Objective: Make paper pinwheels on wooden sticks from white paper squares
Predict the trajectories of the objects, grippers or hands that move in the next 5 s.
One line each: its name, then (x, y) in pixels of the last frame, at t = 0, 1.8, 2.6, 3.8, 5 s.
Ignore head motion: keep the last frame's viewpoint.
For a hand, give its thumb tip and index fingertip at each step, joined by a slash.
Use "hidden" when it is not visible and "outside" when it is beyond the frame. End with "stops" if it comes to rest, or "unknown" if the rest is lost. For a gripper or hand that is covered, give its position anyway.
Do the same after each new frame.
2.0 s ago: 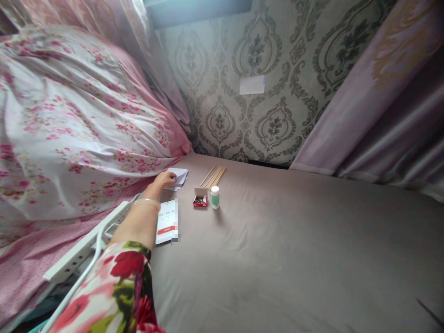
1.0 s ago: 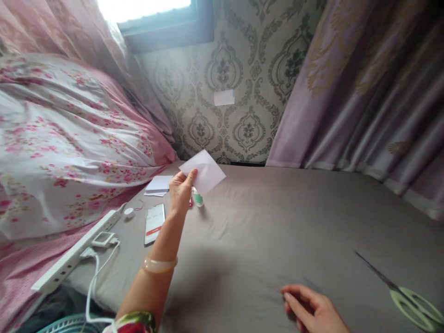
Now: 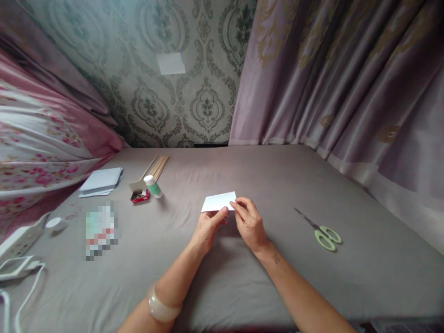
white paper square: (219, 202) (208, 197) (198, 188) (217, 178) (222, 179)
scissors with pale green handles: (319, 230) hidden (320, 230) (243, 207) (239, 213)
left hand: (227, 208)/(226, 205) (213, 208)/(210, 214) (208, 200)/(207, 205) (223, 188)/(218, 189) (229, 192)/(228, 195)

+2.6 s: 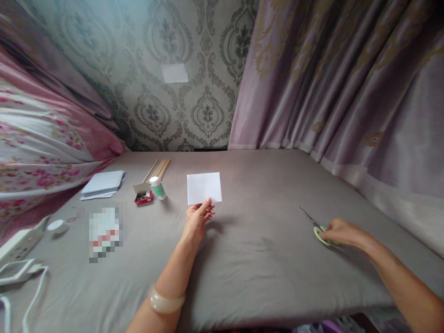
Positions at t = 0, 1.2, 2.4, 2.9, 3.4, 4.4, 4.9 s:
white paper square: (204, 188) (220, 178) (226, 180) stops
scissors with pale green handles: (318, 228) (248, 205) (242, 211) stops
left hand: (214, 199)/(212, 204) (227, 188)/(221, 189) (232, 192)/(231, 194) stops
right hand: (317, 234)/(333, 242) (238, 207)/(245, 218) (235, 216)/(247, 226) (235, 218)/(248, 226) (235, 217)/(247, 227) (233, 219)/(247, 226) (232, 218)/(244, 228)

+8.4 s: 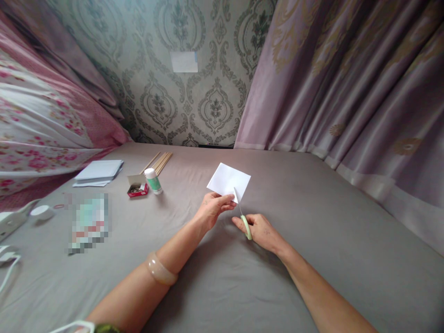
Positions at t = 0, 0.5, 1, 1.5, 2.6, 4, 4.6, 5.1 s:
white paper square: (229, 181) (235, 181) (226, 182) (241, 194) (245, 194) (227, 163) (232, 174) (234, 173)
scissors with pale green handles: (242, 214) (241, 217) (264, 199) (271, 195) (270, 198) (255, 208) (243, 217) (245, 216)
left hand: (235, 197)/(233, 197) (234, 194)/(230, 195) (222, 192)/(220, 189) (231, 200)/(231, 199) (232, 192)/(229, 197) (228, 183)/(222, 187) (237, 185)/(231, 187) (238, 186)/(232, 188)
right hand: (233, 220)/(248, 232) (232, 227)/(245, 237) (246, 208)/(256, 214) (255, 200)/(260, 209) (252, 204)/(259, 208) (243, 211)/(247, 225) (232, 223)/(247, 236) (233, 223)/(248, 234)

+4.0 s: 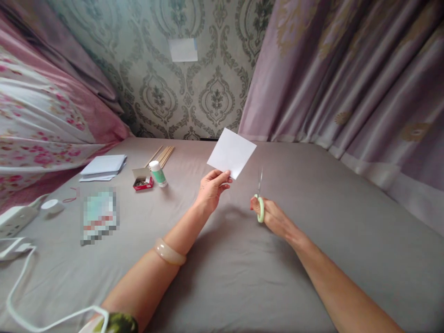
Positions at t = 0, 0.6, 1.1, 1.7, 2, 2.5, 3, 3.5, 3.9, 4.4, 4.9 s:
white paper square: (232, 153) (238, 162) (239, 162) (239, 161) (240, 163) (240, 161) (240, 160) (239, 162) (246, 163) stops
scissors with pale green handles: (260, 196) (249, 205) (250, 205) (251, 203) (251, 202) (252, 201) (252, 200) (251, 201) (254, 200) stops
left hand: (233, 172)/(227, 176) (242, 173)/(236, 176) (244, 174)/(238, 177) (244, 174)/(237, 177) (244, 175)/(238, 178) (245, 174)/(238, 177) (245, 174)/(237, 177) (246, 177)/(238, 174) (250, 180)/(244, 173) stops
right hand: (249, 199)/(253, 213) (238, 211)/(253, 224) (239, 211)/(254, 221) (239, 211)/(255, 221) (239, 211)/(254, 222) (240, 210)/(253, 222) (239, 208)/(255, 221) (239, 208)/(254, 221) (240, 206)/(256, 218) stops

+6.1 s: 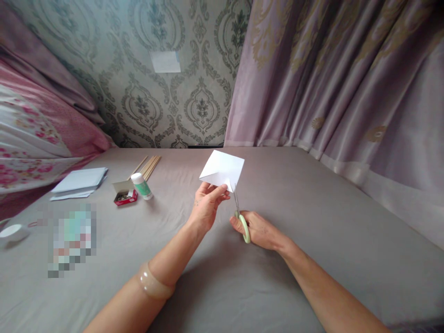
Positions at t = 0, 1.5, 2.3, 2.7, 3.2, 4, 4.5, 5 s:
white paper square: (223, 169) (239, 181) (224, 171) stops
scissors with pale green handles: (239, 214) (269, 193) (253, 196) (239, 209) stops
left hand: (229, 187)/(223, 180) (238, 197)/(233, 195) (226, 190)/(221, 187) (225, 187)/(218, 184) (226, 188)/(220, 185) (229, 188)/(222, 186) stops
right hand: (226, 223)/(242, 232) (249, 194)/(253, 201) (243, 195)/(242, 211) (230, 213)/(241, 229) (228, 218)/(243, 230) stops

